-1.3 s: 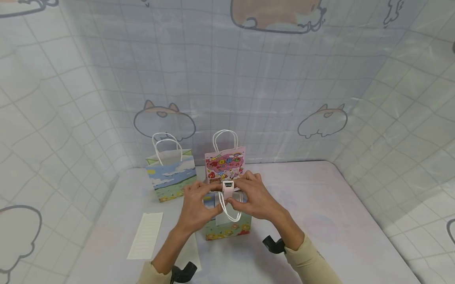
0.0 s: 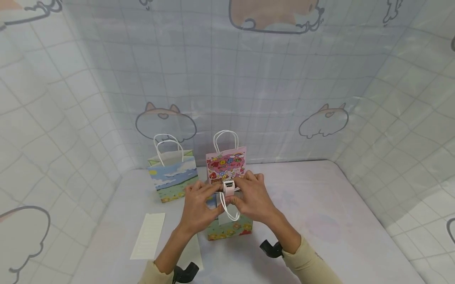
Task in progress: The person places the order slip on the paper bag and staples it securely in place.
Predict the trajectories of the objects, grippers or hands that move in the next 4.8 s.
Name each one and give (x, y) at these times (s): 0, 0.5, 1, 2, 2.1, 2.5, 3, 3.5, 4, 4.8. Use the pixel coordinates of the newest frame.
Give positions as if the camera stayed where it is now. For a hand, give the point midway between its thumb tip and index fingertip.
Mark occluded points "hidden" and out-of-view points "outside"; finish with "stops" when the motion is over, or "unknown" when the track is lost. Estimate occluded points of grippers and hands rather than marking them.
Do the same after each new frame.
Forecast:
small pink stapler: (229, 188) (229, 187) (228, 186) (229, 186) (228, 186) (228, 188) (230, 184) (235, 180) (246, 176) (262, 177)
left hand: (220, 196) (221, 196) (220, 193) (220, 194) (220, 195) (219, 196) (215, 195) (209, 198) (206, 199) (203, 205)
right hand: (220, 194) (221, 195) (223, 193) (220, 192) (220, 193) (219, 194) (220, 190) (224, 185) (234, 179) (251, 182)

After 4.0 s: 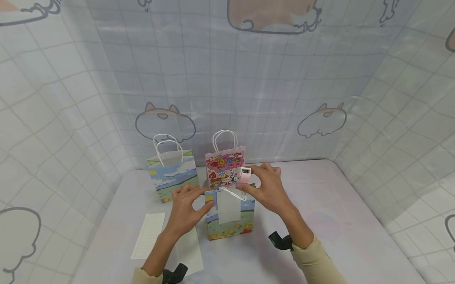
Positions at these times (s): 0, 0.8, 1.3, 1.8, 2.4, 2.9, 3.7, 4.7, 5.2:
landscape-print paper bag: (230, 214) (229, 215) (230, 213) (236, 210) (248, 205) (256, 198) (271, 188) (280, 186) (282, 184)
small pink stapler: (245, 175) (261, 176) (272, 187) (281, 199) (286, 211) (287, 220) (290, 232) stops
white order slip: (229, 207) (228, 207) (229, 207) (236, 203) (249, 198) (256, 191) (273, 180) (281, 178) (282, 177)
left hand: (206, 199) (202, 205) (201, 210) (210, 211) (223, 208) (232, 200) (249, 187) (258, 183) (249, 187)
right hand: (233, 179) (250, 181) (263, 191) (272, 204) (278, 215) (280, 222) (282, 228) (286, 225) (287, 221)

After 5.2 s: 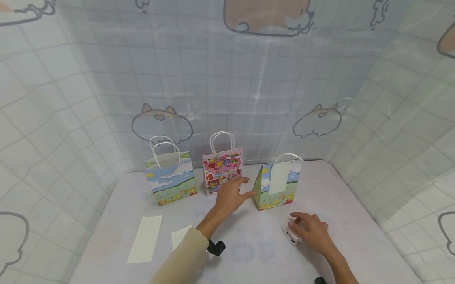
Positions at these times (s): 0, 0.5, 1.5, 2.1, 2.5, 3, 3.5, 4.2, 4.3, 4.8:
pink cartoon paper bag: (223, 171) (223, 171) (223, 171) (223, 171) (223, 172) (222, 172) (220, 174) (218, 177) (218, 177) (220, 183)
white order slip: (182, 240) (182, 240) (182, 240) (182, 240) (182, 240) (187, 250) (190, 249) stops
left hand: (247, 187) (206, 203) (160, 242) (163, 244) (164, 244) (167, 244) (168, 244) (172, 245) stops
right hand: (284, 221) (274, 211) (235, 183) (234, 165) (232, 161) (226, 161) (229, 163) (228, 171) (229, 172) (231, 176)

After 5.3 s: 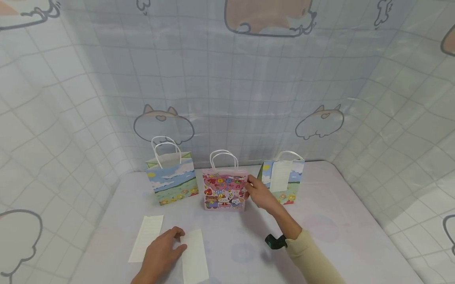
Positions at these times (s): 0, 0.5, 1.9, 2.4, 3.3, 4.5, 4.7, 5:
pink cartoon paper bag: (225, 190) (228, 196) (232, 206) stops
white order slip: (194, 256) (197, 257) (225, 217) (231, 204) stops
left hand: (177, 245) (182, 242) (211, 212) (217, 199) (217, 195) stops
right hand: (236, 183) (240, 189) (244, 196) (244, 198) (245, 198) (236, 194) stops

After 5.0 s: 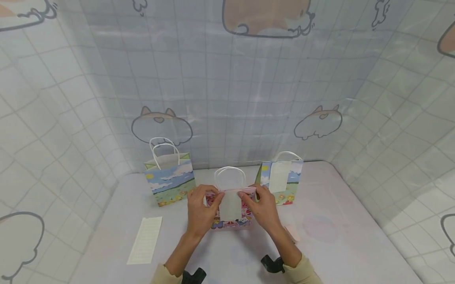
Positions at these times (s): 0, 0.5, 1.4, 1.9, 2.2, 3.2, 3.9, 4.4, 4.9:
right hand: (235, 194) (235, 194) (236, 194) (237, 193) (236, 195) (272, 212) (283, 232) (283, 233) (288, 234)

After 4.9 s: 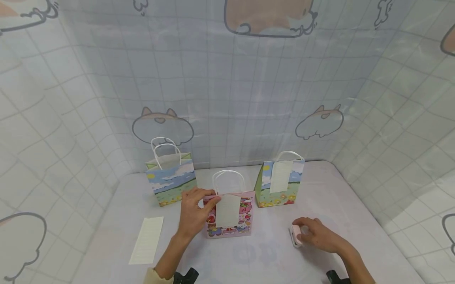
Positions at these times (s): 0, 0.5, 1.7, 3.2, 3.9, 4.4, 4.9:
small pink stapler: (296, 235) (301, 237) (305, 251) (266, 199) (262, 186) (260, 176) (247, 181)
right hand: (289, 234) (295, 235) (301, 250) (259, 199) (256, 185) (254, 174) (239, 180)

